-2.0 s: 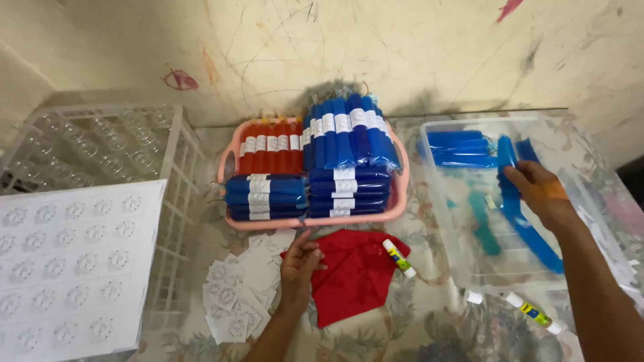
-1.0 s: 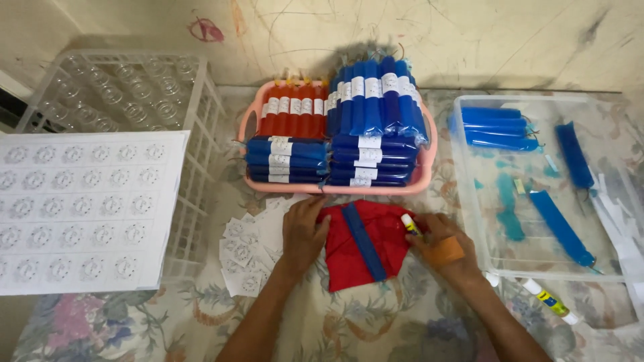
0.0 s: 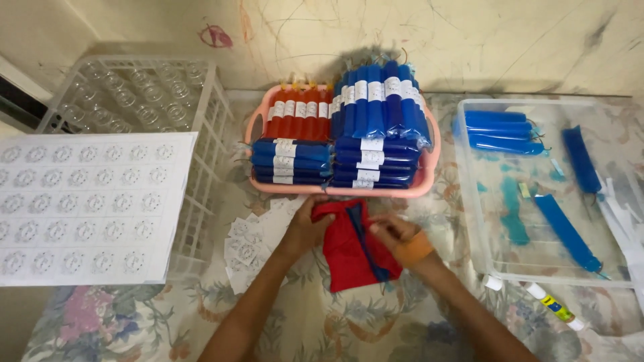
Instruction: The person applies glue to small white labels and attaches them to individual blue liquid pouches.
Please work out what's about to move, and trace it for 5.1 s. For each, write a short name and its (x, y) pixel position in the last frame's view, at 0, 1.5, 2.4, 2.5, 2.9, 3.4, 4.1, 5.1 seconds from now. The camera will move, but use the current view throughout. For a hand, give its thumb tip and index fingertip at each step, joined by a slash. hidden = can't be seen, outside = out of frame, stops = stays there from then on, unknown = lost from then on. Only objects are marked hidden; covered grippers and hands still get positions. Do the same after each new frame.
blue liquid pouch: (367, 242) (368, 247) (368, 246) (370, 255) (367, 253) (359, 249) (390, 264) (466, 279)
red cloth: (357, 244) (356, 242) (357, 243) (359, 242) (360, 242) (359, 253) (363, 253) (380, 242)
left hand: (336, 217)/(331, 200) (353, 219)/(358, 200) (355, 229)/(360, 217) (355, 225)/(359, 208) (354, 230)/(364, 220) (327, 261)/(329, 236) (340, 229)/(342, 223) (337, 269)/(332, 237)
right hand: (367, 227)/(366, 219) (364, 217)/(364, 212) (367, 215)/(362, 207) (366, 233)/(364, 222) (367, 234)/(363, 233) (418, 219)/(408, 204) (400, 275)/(392, 254) (476, 290)/(465, 266)

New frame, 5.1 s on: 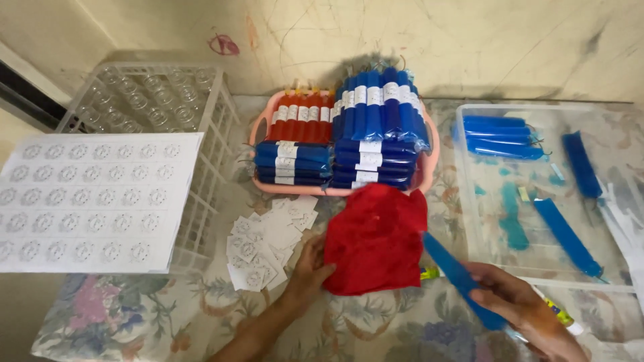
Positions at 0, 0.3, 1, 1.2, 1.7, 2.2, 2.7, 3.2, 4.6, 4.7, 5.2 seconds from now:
blue liquid pouch: (461, 280) (375, 249) (358, 251) (358, 251) (349, 248) (349, 247) (361, 260) (361, 258) (341, 250) (341, 251) (341, 264)
red cloth: (376, 241) (368, 245) (364, 250) (359, 252) (343, 257) (347, 256) (365, 259) stops
left hand: (334, 267)/(330, 236) (327, 269)/(323, 235) (329, 274)/(319, 256) (325, 278)/(317, 277) (335, 266)/(345, 252) (341, 270)/(347, 245) (307, 270)/(312, 247) (341, 217)/(342, 211) (343, 273)/(334, 229) (342, 272)/(333, 229) (342, 271)/(333, 224)
right hand: (470, 290)/(461, 267) (377, 259)/(377, 236) (404, 218)/(408, 218) (380, 230)/(388, 230) (362, 265)/(349, 248) (362, 270)/(355, 248) (442, 219)/(449, 200) (453, 230)/(451, 219) (340, 228)/(347, 221) (336, 227)/(341, 218) (363, 209)/(362, 193)

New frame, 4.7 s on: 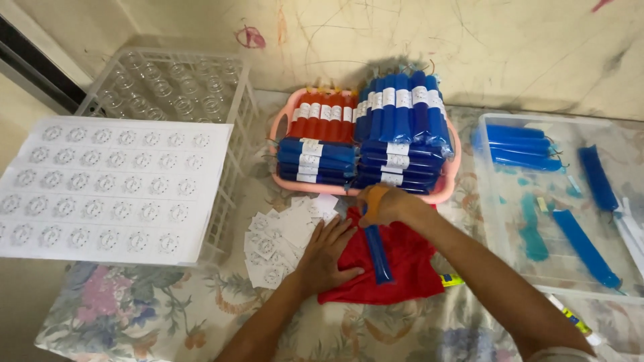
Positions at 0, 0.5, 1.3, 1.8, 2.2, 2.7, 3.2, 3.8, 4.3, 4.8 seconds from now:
blue liquid pouch: (376, 249) (392, 285) stops
yellow and white glue stick: (450, 280) (450, 280) (450, 280) (447, 281) (483, 272) (460, 205) (437, 197) (394, 194) (396, 194) (400, 202)
small white label: hidden hidden hidden (304, 201) (377, 224) (415, 207) (422, 221) (411, 205) (416, 208) (418, 207)
left hand: (366, 272)/(357, 228) (366, 271)/(357, 223) (306, 216)/(300, 207) (308, 199)/(306, 215) (370, 222)/(381, 230) (410, 204)/(427, 202) (418, 218)/(440, 207) (402, 212)/(426, 195) stops
right hand: (360, 226)/(364, 217) (391, 209)/(389, 193) (494, 248)/(486, 236) (440, 288)/(434, 272) (487, 278)/(472, 250) (470, 197)/(443, 173) (441, 214)/(440, 194) (406, 217)/(423, 189) (419, 215)/(404, 208) (422, 206)/(392, 214)

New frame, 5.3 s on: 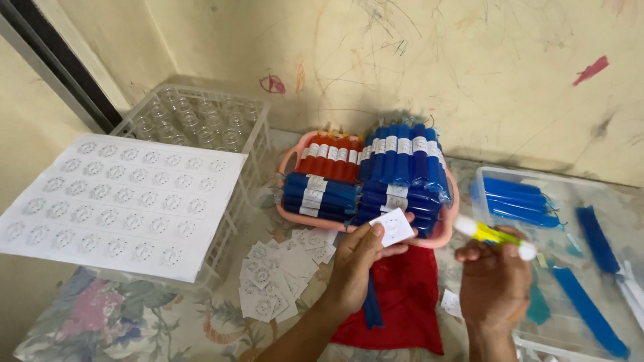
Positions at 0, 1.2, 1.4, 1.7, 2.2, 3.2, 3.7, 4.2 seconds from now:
yellow and white glue stick: (493, 237) (453, 284) (444, 277) (440, 276) (467, 264) (456, 254) (435, 264) (446, 254)
small white label: (391, 227) (418, 248) (424, 251) (423, 253) (402, 238) (413, 241) (417, 236) (408, 235)
left hand: (379, 229)/(400, 212) (418, 268)/(428, 266) (417, 273)/(423, 270) (401, 260)/(415, 230) (393, 241)/(405, 228) (403, 251)/(419, 224) (403, 251)/(422, 227) (398, 240)/(413, 223)
right hand: (506, 244)/(496, 232) (470, 262)/(439, 261) (458, 261)/(430, 261) (455, 262)/(429, 257) (476, 274)/(474, 253) (452, 263)/(464, 247) (432, 276)/(441, 253) (444, 261)/(451, 243)

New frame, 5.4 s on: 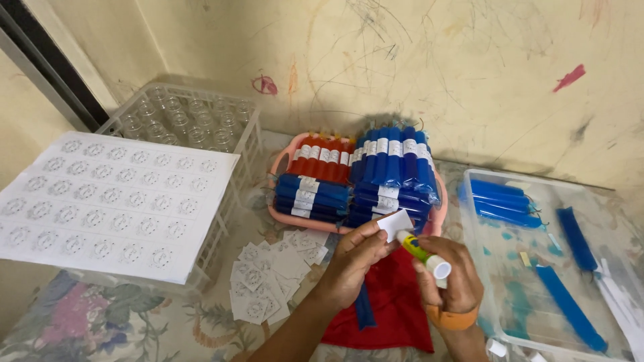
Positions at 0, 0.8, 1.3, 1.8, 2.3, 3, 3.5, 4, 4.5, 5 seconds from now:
yellow and white glue stick: (423, 253) (407, 259) (414, 255) (420, 252) (409, 256) (429, 249) (422, 250) (424, 250) (436, 244) (438, 244)
small white label: (394, 224) (391, 221) (404, 227) (408, 233) (399, 230) (400, 233) (403, 236) stops
left hand: (384, 233)/(396, 215) (378, 228)/(391, 224) (384, 232)/(406, 231) (376, 227)/(408, 245) (384, 233)/(393, 240) (388, 234)/(399, 225) (392, 237)/(406, 233) (395, 240)/(411, 226) (393, 239)/(409, 226) (392, 238)/(401, 226)
right hand: (420, 261)/(428, 247) (401, 266)/(410, 250) (410, 264)/(418, 247) (418, 260)/(427, 245) (405, 263)/(410, 245) (427, 256)/(434, 241) (421, 258)/(432, 245) (423, 259)/(431, 242) (435, 253)/(438, 234) (436, 251)/(442, 234)

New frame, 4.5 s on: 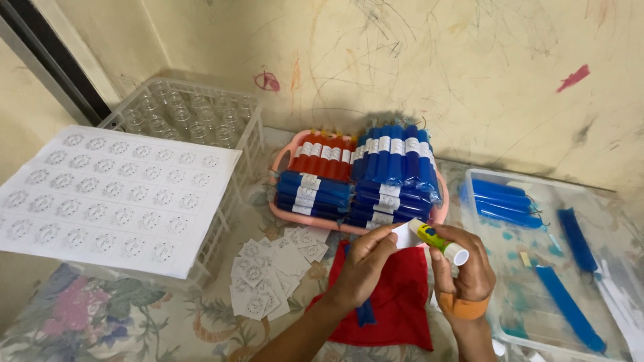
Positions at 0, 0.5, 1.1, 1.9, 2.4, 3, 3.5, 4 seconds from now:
yellow and white glue stick: (439, 241) (440, 242) (419, 249) (429, 246) (437, 241) (489, 250) (450, 309) hidden
small white label: (406, 234) (407, 236) (396, 222) (402, 232) (407, 237) (397, 231) (408, 239) (428, 286)
left hand: (396, 236)/(412, 224) (395, 236)/(403, 224) (384, 226)/(398, 222) (390, 232)/(402, 224) (393, 236)/(406, 228) (381, 230)/(399, 218) (390, 235)/(412, 229) (405, 285)/(422, 308)
right hand: (437, 250)/(441, 232) (438, 249)/(445, 232) (415, 255)/(421, 239) (427, 251)/(431, 236) (435, 249)/(441, 232) (483, 256)/(501, 255) (449, 324)/(453, 319) (438, 288)/(422, 279)

